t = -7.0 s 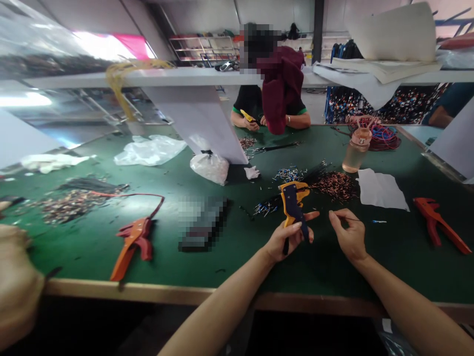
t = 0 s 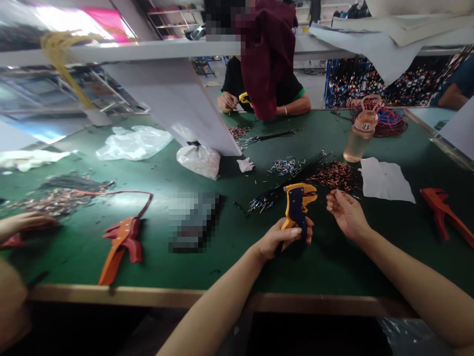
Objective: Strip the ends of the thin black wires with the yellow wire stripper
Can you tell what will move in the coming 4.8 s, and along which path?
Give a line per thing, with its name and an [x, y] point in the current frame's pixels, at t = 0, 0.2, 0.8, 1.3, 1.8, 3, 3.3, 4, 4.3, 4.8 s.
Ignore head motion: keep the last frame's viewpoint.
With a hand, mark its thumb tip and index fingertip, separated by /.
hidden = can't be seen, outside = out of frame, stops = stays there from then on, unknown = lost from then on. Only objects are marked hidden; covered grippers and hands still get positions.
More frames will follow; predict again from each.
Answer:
yellow and navy wire stripper: [297, 205] [299, 207] [285, 199] [278, 195] hidden [274, 197] [284, 199] [286, 199] [287, 200] [296, 202]
thin black wire with blue and white tip: [341, 199] [339, 199] [348, 193] [316, 230] [314, 250] [286, 242] [305, 239] [329, 218] [344, 205] [341, 213]
left hand: [299, 232]/[311, 224] [303, 234]/[310, 229] [299, 220]/[301, 220] [289, 215]/[301, 205] unknown
right hand: [334, 191]/[329, 195] [334, 191]/[329, 195] [336, 189]/[332, 193] [314, 218]/[306, 217] [312, 211]/[313, 220] [329, 193]/[330, 201] [338, 187]/[335, 188] [313, 215]/[311, 219] [323, 201]/[324, 206] [319, 208]/[319, 214]

